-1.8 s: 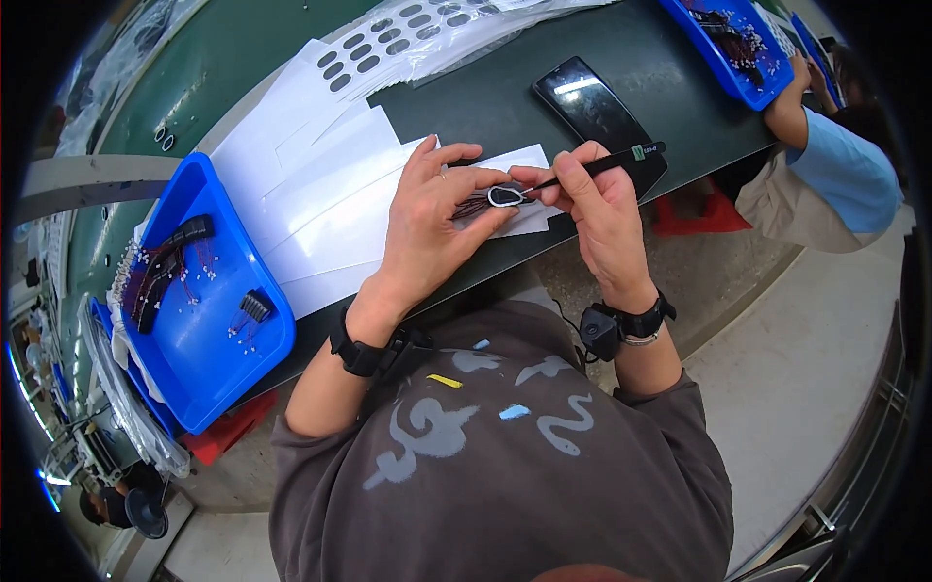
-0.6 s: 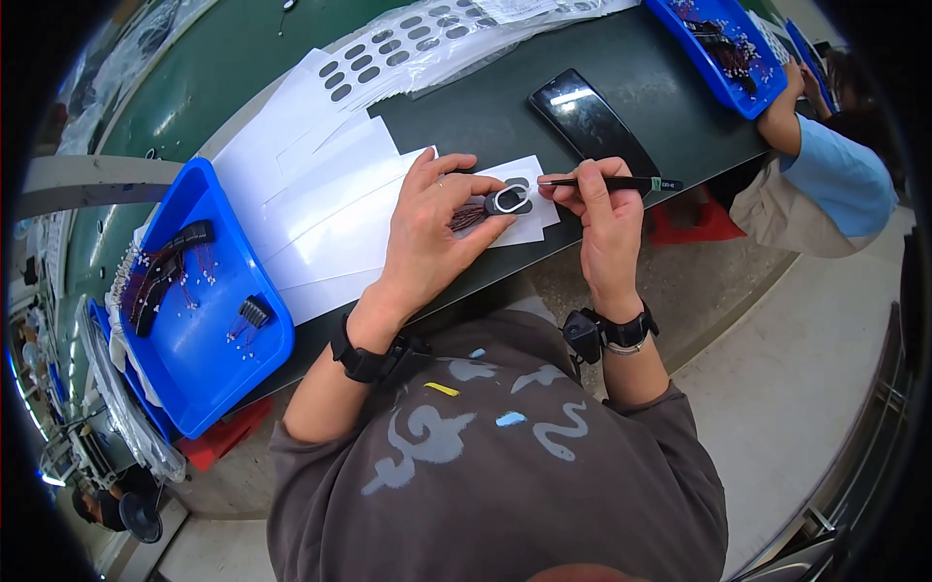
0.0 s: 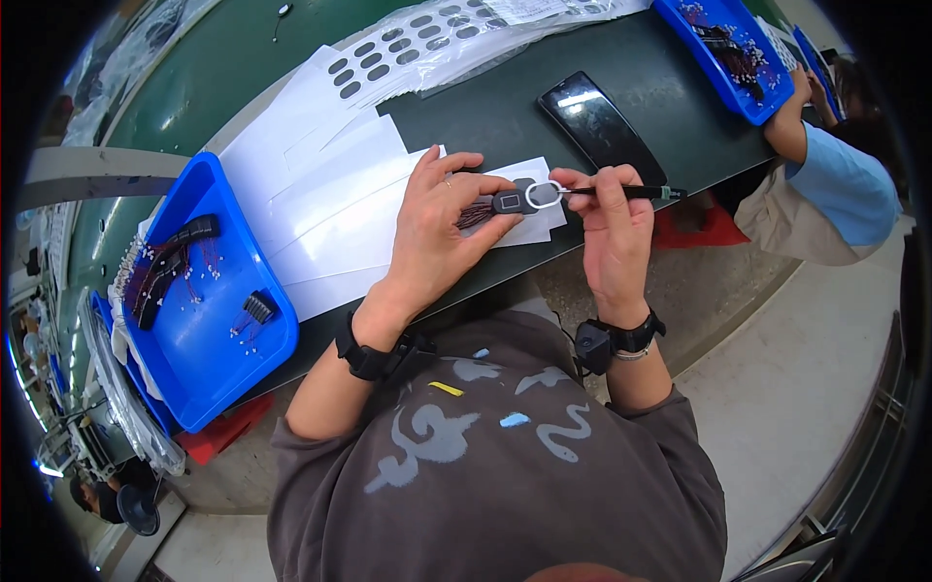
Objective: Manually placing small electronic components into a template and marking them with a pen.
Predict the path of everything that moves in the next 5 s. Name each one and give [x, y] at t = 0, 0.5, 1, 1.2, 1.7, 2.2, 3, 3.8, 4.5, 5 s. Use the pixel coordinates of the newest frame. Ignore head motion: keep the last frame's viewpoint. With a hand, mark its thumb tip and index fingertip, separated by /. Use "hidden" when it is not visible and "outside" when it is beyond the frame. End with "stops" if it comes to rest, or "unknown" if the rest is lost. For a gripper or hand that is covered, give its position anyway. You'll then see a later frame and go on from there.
black tweezers: [620, 192] [600, 198] [595, 201] [595, 202] [594, 202] [602, 206] [571, 270] [540, 234] [545, 240] [607, 226]
stack of small wired speakers: [508, 202] [508, 203] [508, 204] [508, 204] [509, 204] [503, 205] [510, 208] [485, 217] [500, 210] [450, 175]
single small oval wired speaker: [508, 202] [509, 201] [509, 200] [510, 200] [509, 201] [505, 201] [512, 204] [440, 148] hidden hidden
oval mesh sticker with white rim: [543, 194] [514, 199] [510, 201] [510, 199] [509, 201] [506, 200] [512, 204] hidden hidden hidden
right hand: [602, 176]/[591, 187] [573, 183]/[566, 192] [568, 187]/[564, 193] [568, 186]/[563, 194] [564, 185]/[562, 193] [560, 196]/[548, 196] [533, 234]/[532, 194] [501, 218]/[524, 201] [505, 219]/[523, 199] [575, 194]/[579, 176]

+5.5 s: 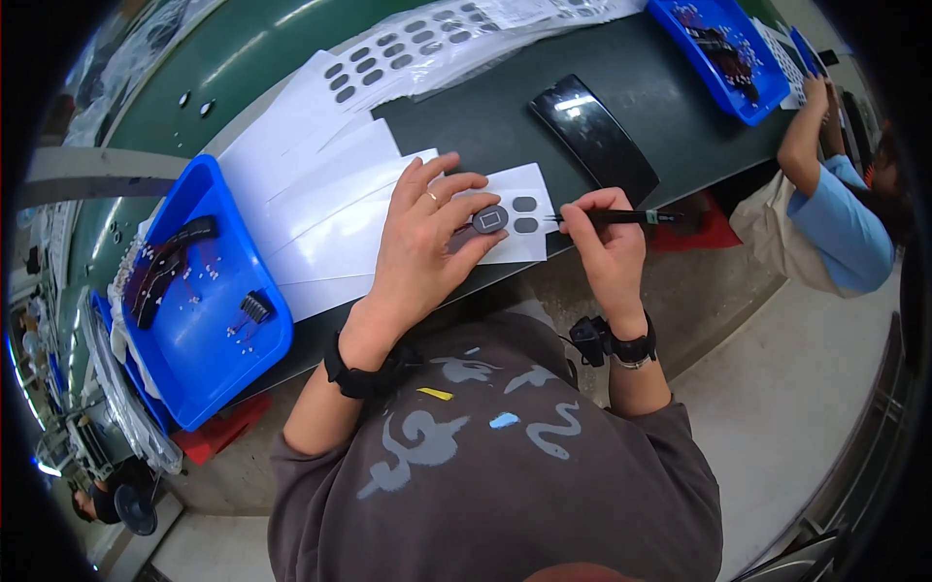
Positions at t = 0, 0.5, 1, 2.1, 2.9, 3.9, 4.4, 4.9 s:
black tweezers: [615, 217] [609, 213] [612, 242] [588, 186] [590, 185] [540, 273] [547, 247] [617, 234]
oval mesh sticker with white rim: [526, 224] [526, 224] [526, 231] [509, 216] [507, 216] [504, 204] hidden hidden
left hand: [487, 234]/[490, 203] [496, 227]/[502, 198] [495, 225]/[500, 196] [505, 234]/[507, 200] [503, 234]/[503, 201] [493, 224]/[501, 184] [468, 202]/[490, 175] [481, 228]/[483, 186]
right hand: [572, 208]/[572, 208] [566, 209]/[567, 216] [562, 227]/[565, 230] [565, 175]/[555, 191] [557, 177]/[553, 194] [524, 240]/[516, 218] [515, 226]/[529, 212] [581, 196]/[581, 185]

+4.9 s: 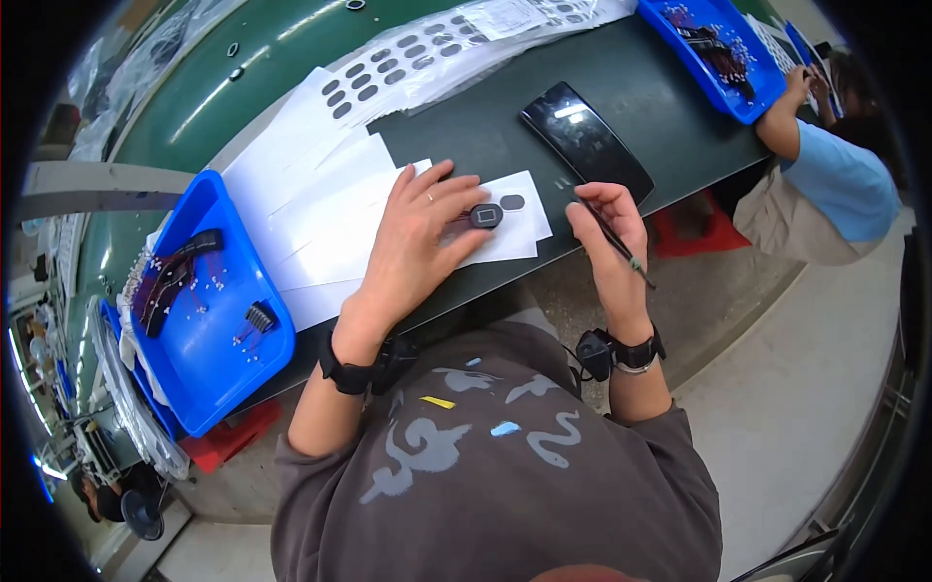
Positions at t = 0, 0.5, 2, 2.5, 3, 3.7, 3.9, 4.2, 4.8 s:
black tweezers: [613, 239] [597, 192] [569, 195] [566, 191] [565, 193] [568, 194] [567, 195] [559, 233] [531, 239]
stack of small wired speakers: [485, 215] [504, 182] [486, 225] [486, 224] stops
oval mesh sticker with white rim: [511, 202] [511, 202] [488, 222] [485, 221] [484, 221] [487, 223] [486, 222] [486, 221] [481, 216]
left hand: [479, 237]/[480, 196] [496, 197]/[491, 171] [480, 240]/[480, 211] [480, 238]/[484, 210] unknown
right hand: [576, 203]/[576, 192] [547, 183]/[558, 193] [545, 181]/[540, 201] [539, 180]/[537, 201] [535, 181]/[535, 201] [535, 184]/[536, 202] [533, 184]/[536, 201] [525, 208]/[533, 204] [498, 233]/[512, 207]

